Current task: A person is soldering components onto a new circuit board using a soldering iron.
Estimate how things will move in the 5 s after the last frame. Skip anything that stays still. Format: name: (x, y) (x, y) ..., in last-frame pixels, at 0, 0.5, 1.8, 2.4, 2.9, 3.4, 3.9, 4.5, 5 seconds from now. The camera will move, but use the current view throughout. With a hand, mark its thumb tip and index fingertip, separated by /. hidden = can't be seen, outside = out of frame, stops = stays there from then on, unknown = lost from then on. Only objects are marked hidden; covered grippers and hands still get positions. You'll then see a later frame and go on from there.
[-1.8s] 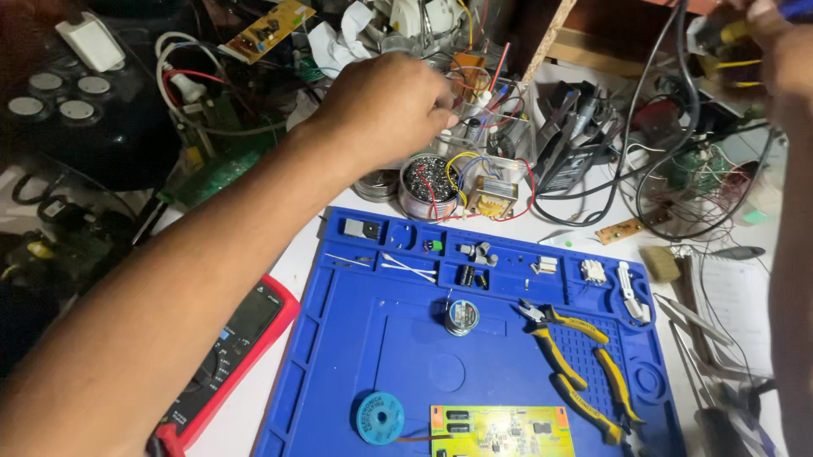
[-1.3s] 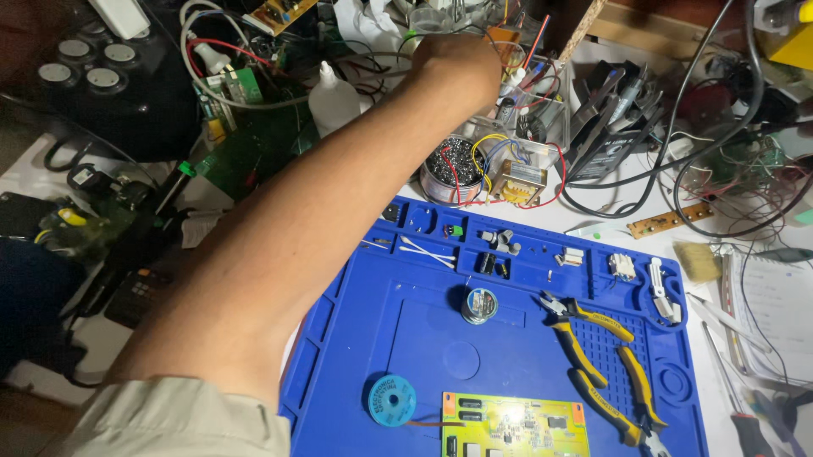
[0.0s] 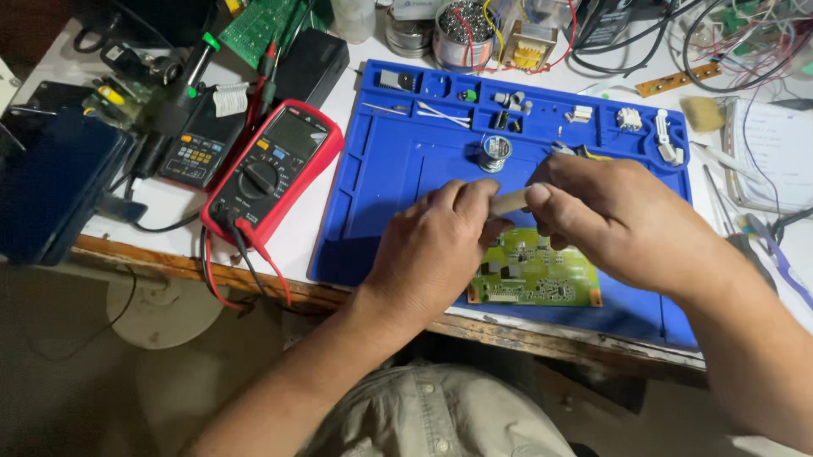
small amber flux bottle: hidden (501, 222) (477, 247) (487, 244) (484, 239) (481, 240) (481, 239) (471, 231) (473, 232)
white brush cap: (511, 202) (525, 212) (514, 234) (519, 235) (528, 231) (546, 221) (547, 226) (562, 227) (559, 229)
left hand: (506, 236)/(491, 199) (523, 240)/(501, 223) (493, 269)/(489, 241) (490, 269)/(492, 244) (488, 263)/(492, 247) (488, 262)/(492, 247) (485, 260)/(490, 246) (474, 252)/(482, 235) (476, 253)/(484, 236)
right hand: (525, 198)/(555, 231) (527, 161)/(533, 238) (518, 248)/(517, 242) (525, 255)/(520, 240) (533, 251)/(525, 236) (551, 239)/(541, 227) (553, 242)/(542, 230) (564, 244)/(552, 236) (562, 246)/(551, 239)

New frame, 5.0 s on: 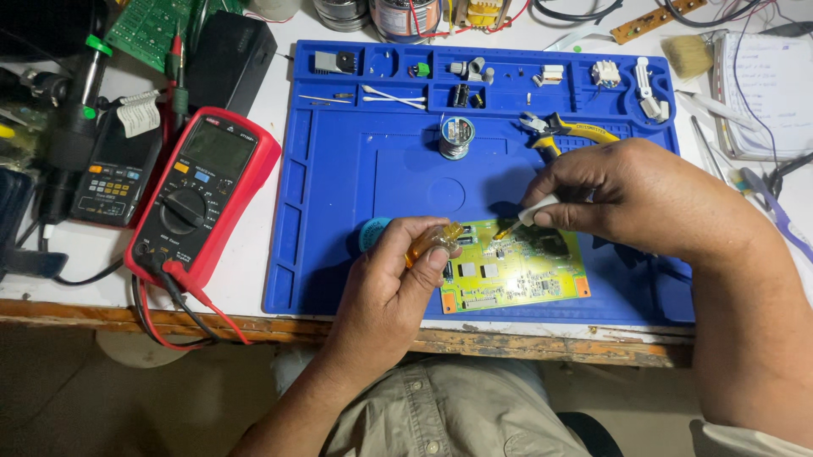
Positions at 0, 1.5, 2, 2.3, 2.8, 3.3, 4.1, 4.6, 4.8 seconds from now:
white brush cap: (537, 211) (525, 224) (524, 223) (523, 221) (522, 225) (521, 217) (539, 195) (527, 203) (518, 210)
left hand: (441, 260)/(450, 234) (444, 262)/(451, 237) (445, 262)/(453, 237) (446, 262)/(452, 237) (445, 262)/(453, 238) (446, 263)/(454, 238) (451, 266)/(456, 244) (453, 268)/(460, 245) (454, 269)/(463, 246)
right hand: (542, 231)/(529, 222) (531, 234)/(527, 227) (528, 231)/(531, 222) (526, 227)/(529, 219) (526, 232)/(529, 223) (525, 225)/(530, 218) (543, 211)/(534, 201) (534, 222)/(524, 207) (524, 230)/(515, 214)

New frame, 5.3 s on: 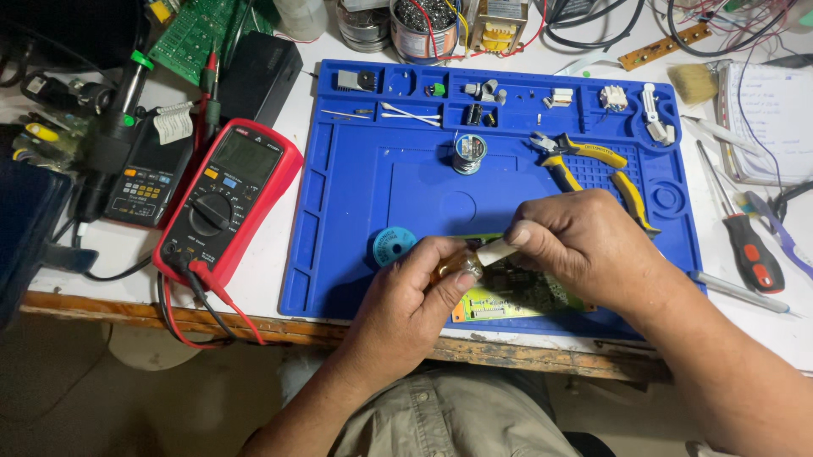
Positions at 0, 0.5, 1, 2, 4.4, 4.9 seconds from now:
small amber flux bottle: (457, 265) (455, 266) (454, 262) outside hidden hidden
white brush cap: (497, 250) (496, 252) (504, 242) outside hidden hidden
teal desoldering wick spool: (393, 246) (393, 246) (393, 246) (393, 246) (405, 243) (448, 293)
left hand: (470, 283)/(475, 260) (468, 283)/(476, 259) (465, 287)/(473, 251) (464, 293)/(462, 238) (416, 289)/(417, 244) (454, 313)/(478, 295)
right hand: (511, 240)/(532, 263) (503, 279)/(509, 252) (520, 259)/(523, 252) outside unknown

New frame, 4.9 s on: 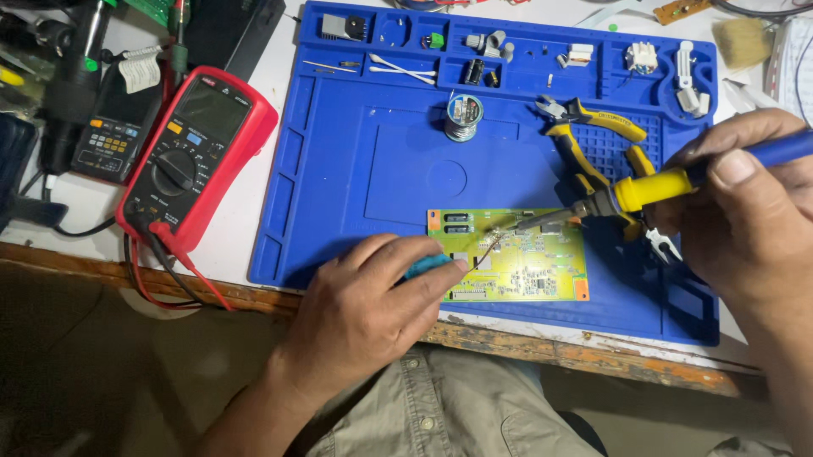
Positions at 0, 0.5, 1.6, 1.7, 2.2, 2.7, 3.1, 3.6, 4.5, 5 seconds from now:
blue and yellow soldering iron: (661, 187) (629, 188) (620, 182) (617, 180) (616, 178) (616, 179) (620, 177) (622, 179) (623, 178) (634, 175)
teal desoldering wick spool: (427, 267) (425, 245) (429, 236) (429, 237) (430, 237) (430, 238) (431, 235) (424, 223) (443, 165) (448, 164)
left hand: (435, 288)/(462, 270) (426, 280)/(458, 261) (428, 276)/(461, 252) (429, 279)/(462, 254) (431, 281)/(463, 256) (431, 280)/(463, 255) (427, 283)/(463, 255) (421, 258)/(453, 239) (426, 197)/(462, 198) (438, 202)/(468, 193)
right hand: (722, 170)/(700, 164) (673, 171)/(660, 169) (640, 165)/(643, 173) (641, 162)/(641, 169) (640, 158)/(640, 161) (641, 157)/(643, 162) (647, 158)/(648, 163) (649, 158)/(650, 163) (652, 158)/(652, 162) (668, 156)/(669, 160)

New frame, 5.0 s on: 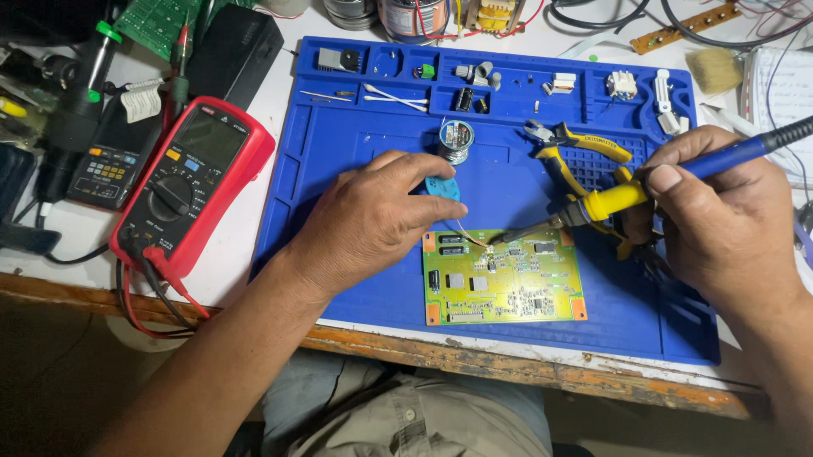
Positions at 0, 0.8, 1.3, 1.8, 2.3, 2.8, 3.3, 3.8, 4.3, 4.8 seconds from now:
right hand: (653, 178)/(654, 181) (636, 179)/(640, 193) (637, 180)/(642, 194) (641, 182)/(645, 189) (642, 180)/(646, 189) (644, 186)/(646, 189) (638, 180)/(642, 189) stops

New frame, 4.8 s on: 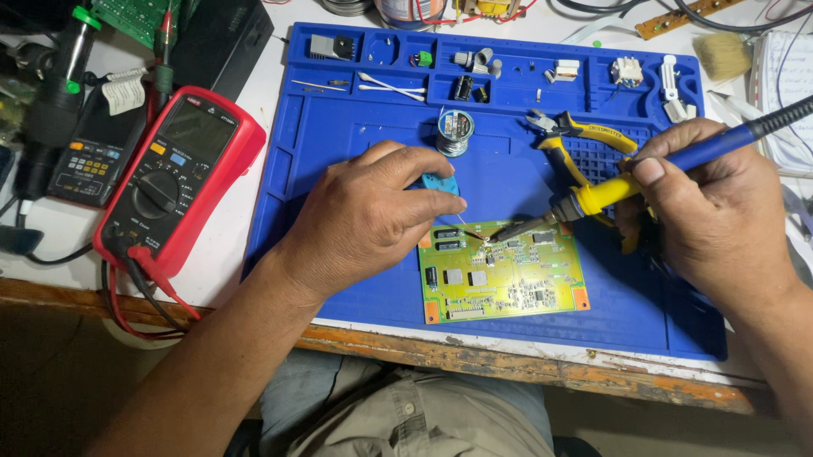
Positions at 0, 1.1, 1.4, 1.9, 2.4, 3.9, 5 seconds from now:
blue and yellow soldering iron: (615, 190) (616, 193) (615, 201) (614, 199) (612, 201) (619, 299) (638, 309)
teal desoldering wick spool: (440, 184) (439, 185) (439, 186) (437, 184) (434, 184) hidden (407, 237)
yellow-green circuit board: (502, 268) (502, 268) (502, 268) (502, 268) (502, 268) (502, 268) (484, 254)
left hand: (435, 214)/(461, 212) (432, 218)/(458, 214) (430, 219)/(458, 216) (431, 209)/(458, 213) (430, 208)/(455, 211) (431, 248)/(421, 243) (417, 259)/(400, 239)
right hand: (639, 167)/(642, 176) (643, 173)/(646, 180) (641, 184)/(648, 190) (643, 181)/(648, 186) (643, 182)/(648, 186) (648, 312)/(657, 310) (715, 343)/(671, 315)

